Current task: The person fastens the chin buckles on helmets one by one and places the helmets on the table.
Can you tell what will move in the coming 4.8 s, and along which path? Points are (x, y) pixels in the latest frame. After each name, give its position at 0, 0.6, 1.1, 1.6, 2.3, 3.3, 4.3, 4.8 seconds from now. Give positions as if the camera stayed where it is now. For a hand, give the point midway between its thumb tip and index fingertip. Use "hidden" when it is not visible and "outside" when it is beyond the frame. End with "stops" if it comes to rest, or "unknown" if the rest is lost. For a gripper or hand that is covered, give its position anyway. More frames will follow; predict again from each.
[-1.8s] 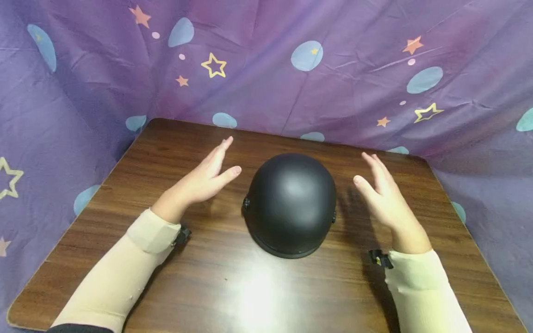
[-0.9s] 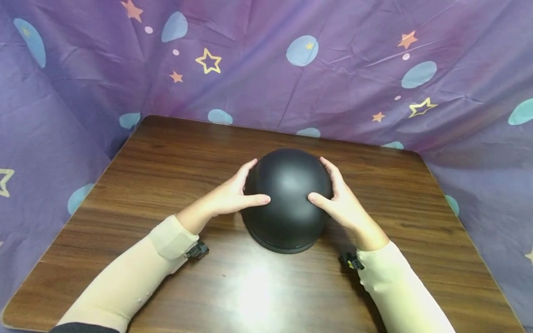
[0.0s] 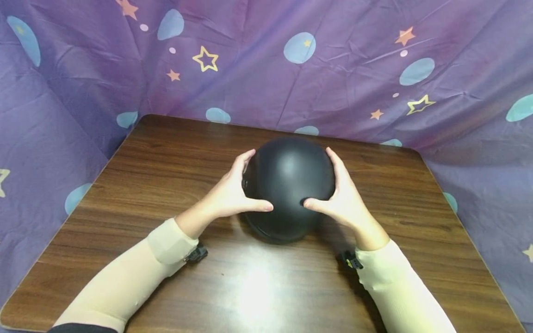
black helmet with chin strap: (289, 189) (293, 182) (298, 181) (302, 179) (300, 182) (292, 180) (295, 184) (297, 189)
left hand: (271, 177) (281, 178) (293, 182) (305, 188) (269, 168) (274, 205) stops
right hand: (321, 174) (320, 173) (321, 174) (321, 176) (322, 175) (319, 179) (324, 185) (311, 194)

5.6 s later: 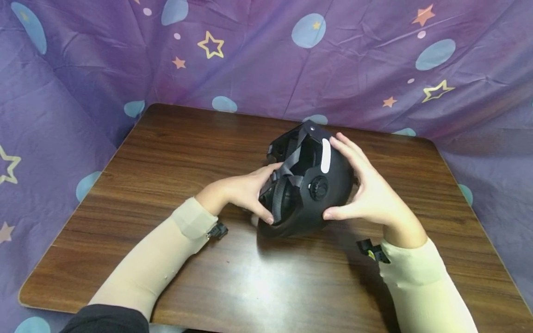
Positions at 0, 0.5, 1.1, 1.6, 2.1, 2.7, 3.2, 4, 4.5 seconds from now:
black helmet with chin strap: (306, 179) (311, 179) (312, 178) (310, 175) (309, 173) (310, 175) (310, 173) stops
left hand: (285, 189) (287, 185) (290, 188) (290, 183) (285, 174) (286, 175) (286, 172) (285, 171) (257, 143)
right hand: (334, 179) (348, 178) (354, 178) (351, 171) (355, 170) (356, 172) (360, 171) (274, 175) (259, 198)

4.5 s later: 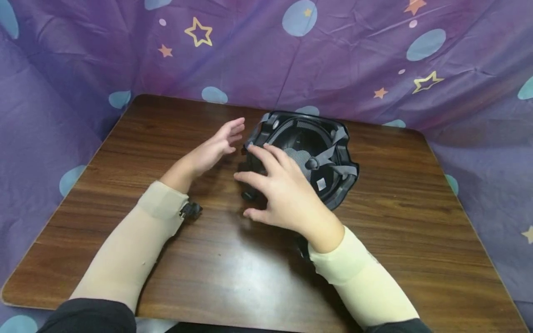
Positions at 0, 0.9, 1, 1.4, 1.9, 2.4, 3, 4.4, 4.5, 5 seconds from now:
left hand: (248, 136) (257, 151) (257, 150) (250, 138) (239, 120) (238, 108) (264, 124) (266, 148) (265, 147) (260, 158)
right hand: (250, 192) (260, 190) (261, 193) (259, 188) (284, 156) (288, 154) (287, 152) stops

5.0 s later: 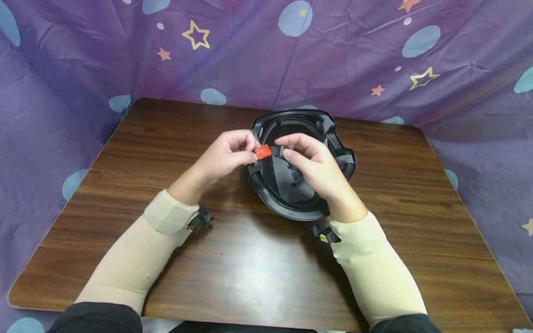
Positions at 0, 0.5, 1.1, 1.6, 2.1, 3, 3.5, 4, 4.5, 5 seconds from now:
black helmet with chin strap: (301, 164) (302, 162) (301, 160) (301, 160) (298, 155) (293, 157) (283, 157) (274, 154) (266, 155) (266, 155)
left hand: (259, 157) (260, 161) (260, 160) (262, 161) (268, 158) (261, 152) (253, 151) (248, 144) (245, 142) (251, 148)
right hand: (288, 148) (286, 153) (282, 156) (278, 159) (297, 147) (312, 144) (303, 150) (293, 154) (290, 153) unknown

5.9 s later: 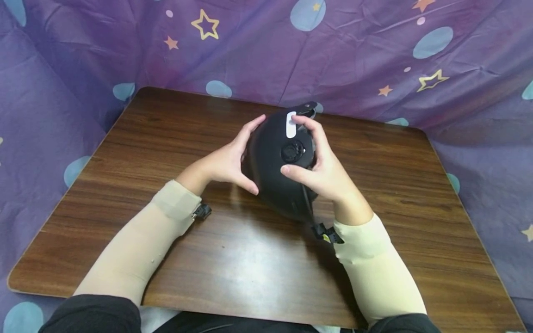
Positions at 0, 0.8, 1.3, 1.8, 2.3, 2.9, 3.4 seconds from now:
black helmet with chin strap: (282, 162) (287, 156) (290, 152) (286, 151) (289, 154) (289, 157) (293, 167)
left hand: (268, 154) (262, 147) (256, 146) (252, 145) (254, 149) (258, 149) (270, 153)
right hand: (295, 143) (312, 140) (327, 136) (331, 141) (330, 143) (331, 153) (333, 161)

